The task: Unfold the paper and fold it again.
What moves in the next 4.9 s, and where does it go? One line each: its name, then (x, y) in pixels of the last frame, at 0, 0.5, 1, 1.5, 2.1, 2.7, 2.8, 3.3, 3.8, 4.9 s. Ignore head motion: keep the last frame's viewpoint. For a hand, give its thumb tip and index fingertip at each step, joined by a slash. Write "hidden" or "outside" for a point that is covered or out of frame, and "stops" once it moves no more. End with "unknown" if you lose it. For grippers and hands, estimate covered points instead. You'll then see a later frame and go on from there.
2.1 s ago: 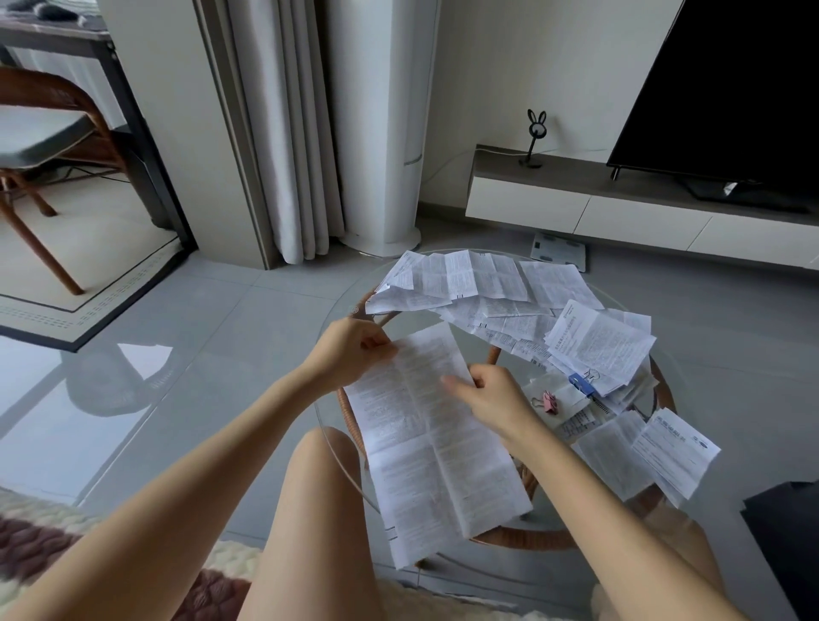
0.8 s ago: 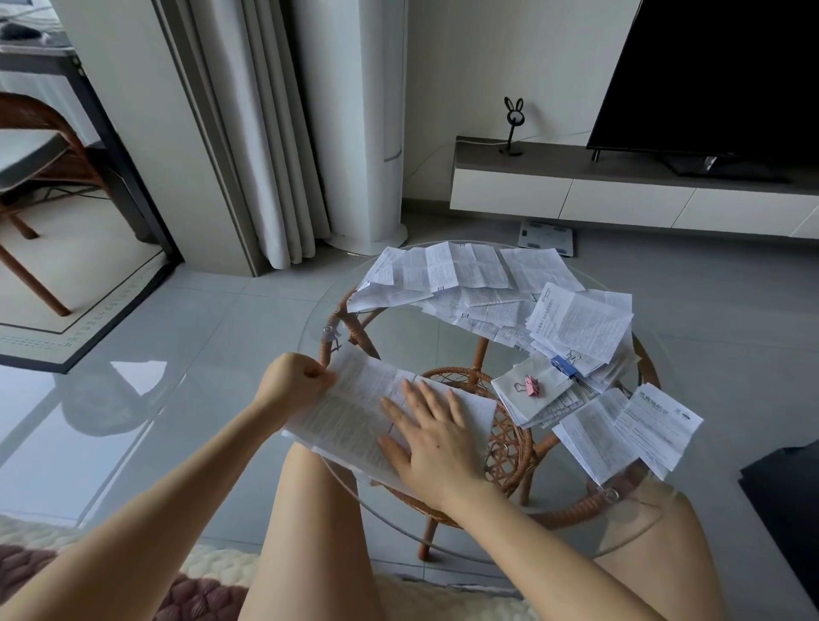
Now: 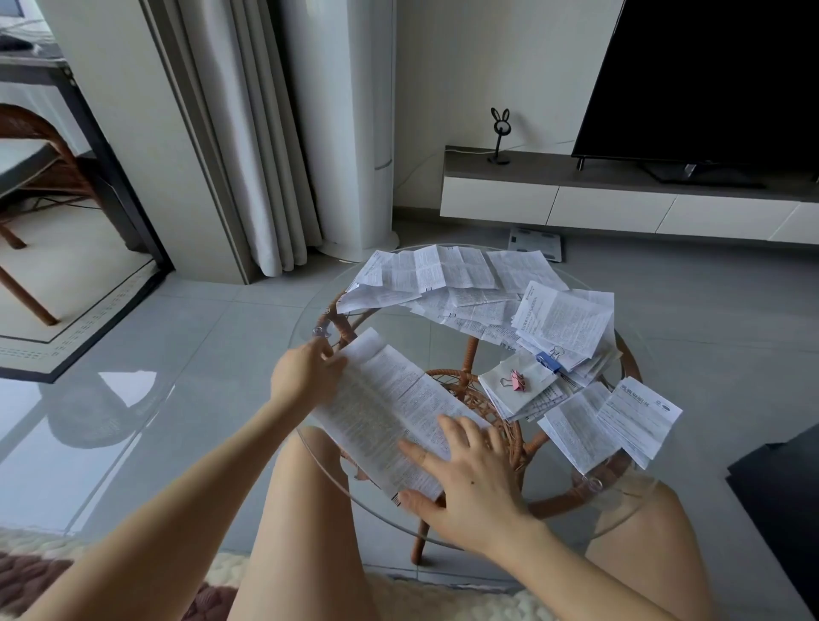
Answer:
white printed paper leaflet: (394, 416) (393, 417) (394, 426) (420, 452) (418, 435) (425, 434) (431, 436) (438, 437) (441, 419) (436, 479)
left hand: (337, 352)/(329, 353) (318, 364)/(323, 356) (378, 437)/(392, 425) (386, 454)/(404, 451) (362, 463)/(362, 459) (368, 415)/(376, 409) (405, 420)/(416, 415) (442, 441)/(447, 396) (439, 445)/(437, 407) (372, 512)/(410, 480)
right hand: (399, 484)/(410, 455) (400, 480)/(411, 452) (422, 518)/(425, 457) (466, 530)/(456, 533) (438, 402)/(445, 412) (457, 401)/(460, 405) (457, 400)/(458, 404) (454, 397)/(459, 400) (441, 489)/(431, 455) (458, 569)/(450, 495)

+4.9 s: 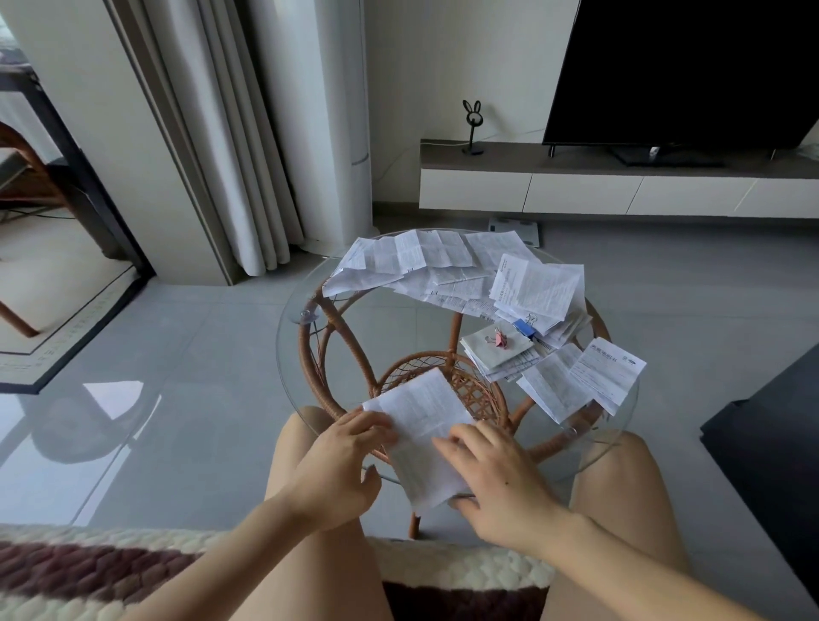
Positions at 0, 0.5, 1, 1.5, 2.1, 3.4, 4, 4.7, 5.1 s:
white printed paper leaflet: (422, 435) (419, 415) (412, 412) (412, 414) (412, 413) (415, 433) (450, 393) (536, 292) (539, 305)
left hand: (365, 469)/(399, 439) (393, 430)/(370, 451) (379, 410)/(364, 381) (381, 434)/(388, 421) (380, 434)/(400, 419) (367, 525)/(395, 451) (417, 355)/(390, 377) (510, 268)/(512, 260) (526, 304)/(530, 305)
right hand: (447, 514)/(436, 449) (444, 438)/(454, 441) (433, 403)/(450, 402) (430, 404)/(450, 407) (432, 395)/(449, 399) (438, 456)/(453, 425) (499, 395)/(491, 407) (566, 293)/(578, 303) (566, 270)/(571, 272)

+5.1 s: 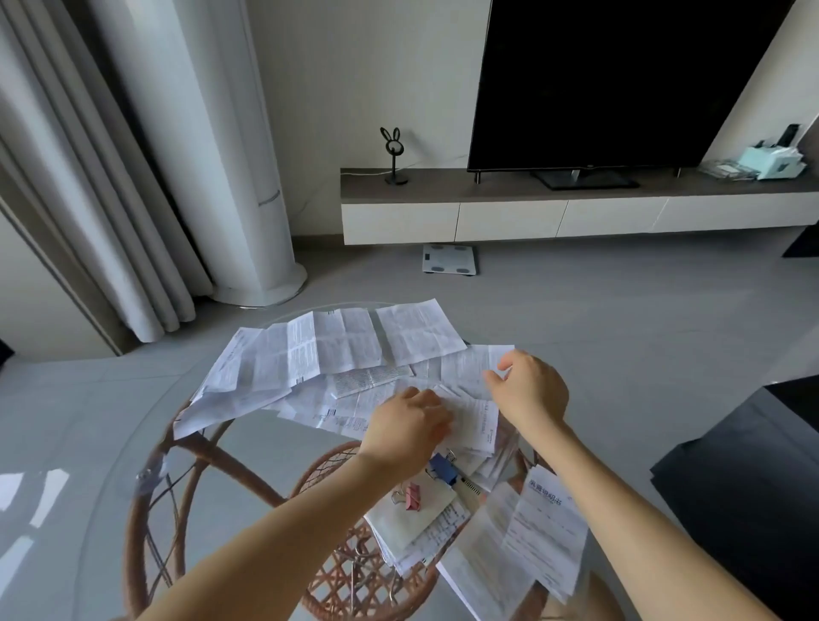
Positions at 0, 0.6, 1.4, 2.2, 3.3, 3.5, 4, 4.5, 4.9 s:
long creased printed paper sheet: (320, 344) (320, 346) (314, 339) (165, 410) (330, 445) (315, 578) (286, 580) (238, 550) (244, 562)
left hand: (448, 419)/(454, 414) (446, 384)/(450, 380) (315, 347)/(316, 343) (81, 579)/(73, 493) (105, 540)/(154, 491) (121, 596)/(202, 522) outside/(218, 560) (100, 504)/(152, 523) (186, 543)/(180, 531)
right hand: (493, 368)/(499, 366) (448, 336)/(470, 340) (357, 307)/(369, 267) (216, 218)/(221, 186) (485, 493)/(444, 423) (473, 592)/(461, 550) (274, 570)/(308, 551) (213, 508)/(245, 499) (209, 515)/(255, 517)

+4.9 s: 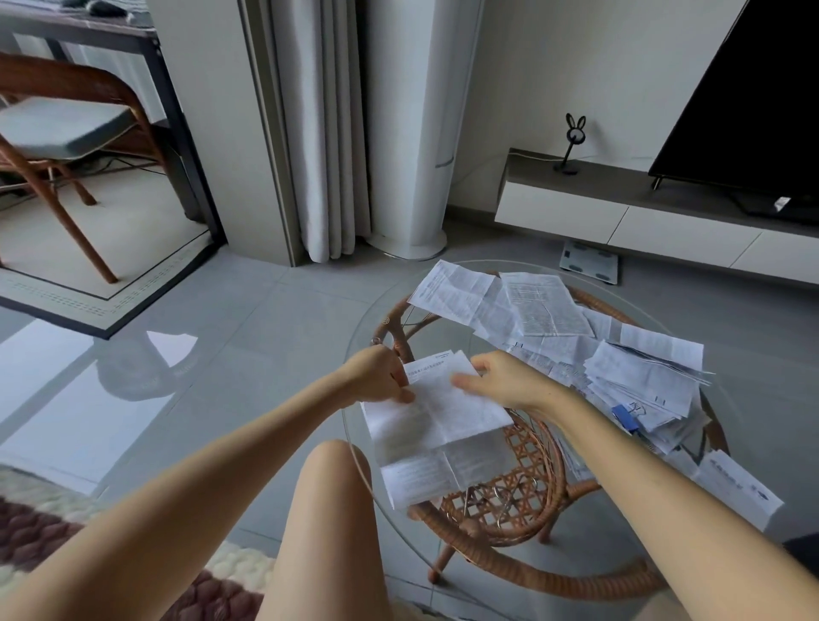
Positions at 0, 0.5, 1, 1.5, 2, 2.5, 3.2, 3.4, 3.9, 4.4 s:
long creased printed paper sheet: (435, 429) (432, 428) (472, 414) (468, 380) (483, 329) (458, 458) (444, 424) (441, 416) (442, 428) (440, 426)
left hand: (413, 394)/(405, 386) (389, 373)/(392, 374) (415, 307)/(407, 336) (422, 370)/(420, 376) (435, 337)/(428, 356) (410, 483)/(398, 447) (444, 413)/(437, 384) (455, 416)/(433, 381) (460, 439)/(434, 376) (454, 433)/(432, 372)
right hand: (445, 377)/(471, 394) (489, 433)/(484, 432) (532, 436)/(519, 425) (522, 403)/(513, 395) (534, 362)/(528, 372) (509, 479)/(524, 466) (495, 428)/(497, 402) (488, 418)/(492, 397) (485, 420)/(490, 407) (478, 417)/(493, 409)

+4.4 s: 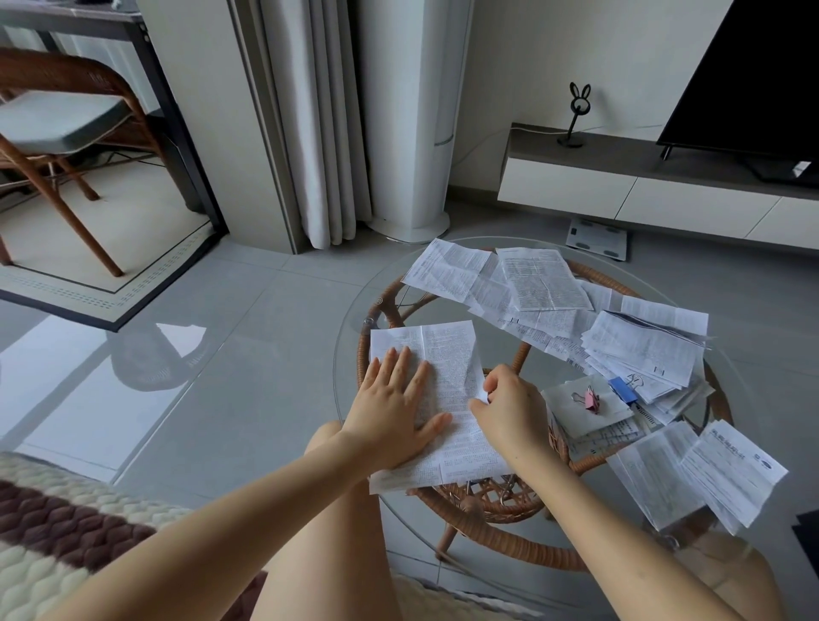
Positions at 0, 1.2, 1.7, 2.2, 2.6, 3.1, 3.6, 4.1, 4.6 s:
left hand: (449, 410)/(426, 351) (451, 418)/(428, 354) (466, 405)/(425, 352) (465, 407)/(437, 353) (459, 402)/(440, 353) (443, 400)/(439, 345) (405, 342)/(403, 325) (396, 337)/(388, 339) (387, 327)/(389, 335)
right hand: (474, 395)/(489, 386) (487, 448)/(511, 428) (519, 432)/(520, 402) (460, 430)/(463, 404) (459, 448)/(462, 400) (453, 483)/(448, 404) stops

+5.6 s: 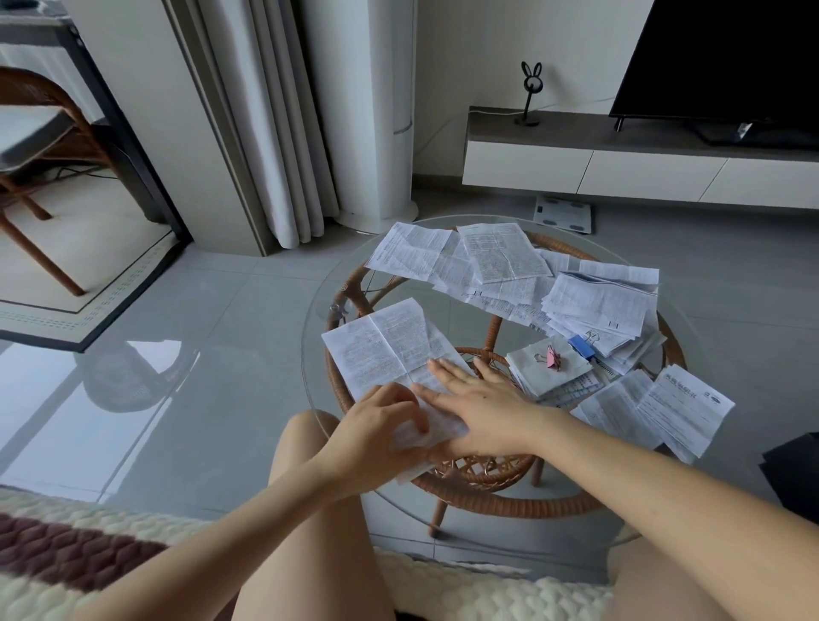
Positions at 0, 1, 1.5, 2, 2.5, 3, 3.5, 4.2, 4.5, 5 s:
long creased printed paper sheet: (394, 378) (405, 385) (418, 418) (448, 458) (445, 413) (427, 392) (416, 387) (419, 386) stops
left hand: (441, 458)/(428, 432) (413, 474)/(432, 434) (386, 443)/(414, 420) (390, 447)/(403, 435) (388, 461)/(398, 446) (373, 444)/(383, 447) (366, 447)/(368, 446) (428, 387)/(420, 354) (425, 399)/(417, 372) (423, 402)/(414, 380)
right hand: (427, 450)/(409, 375) (481, 433)/(427, 401) (479, 571)/(457, 471) (506, 577)/(488, 501) (473, 387)/(474, 396) (454, 358)/(460, 372) (434, 336)/(439, 344) (456, 374)/(447, 362) (449, 362)/(444, 357) (441, 349)/(440, 348)

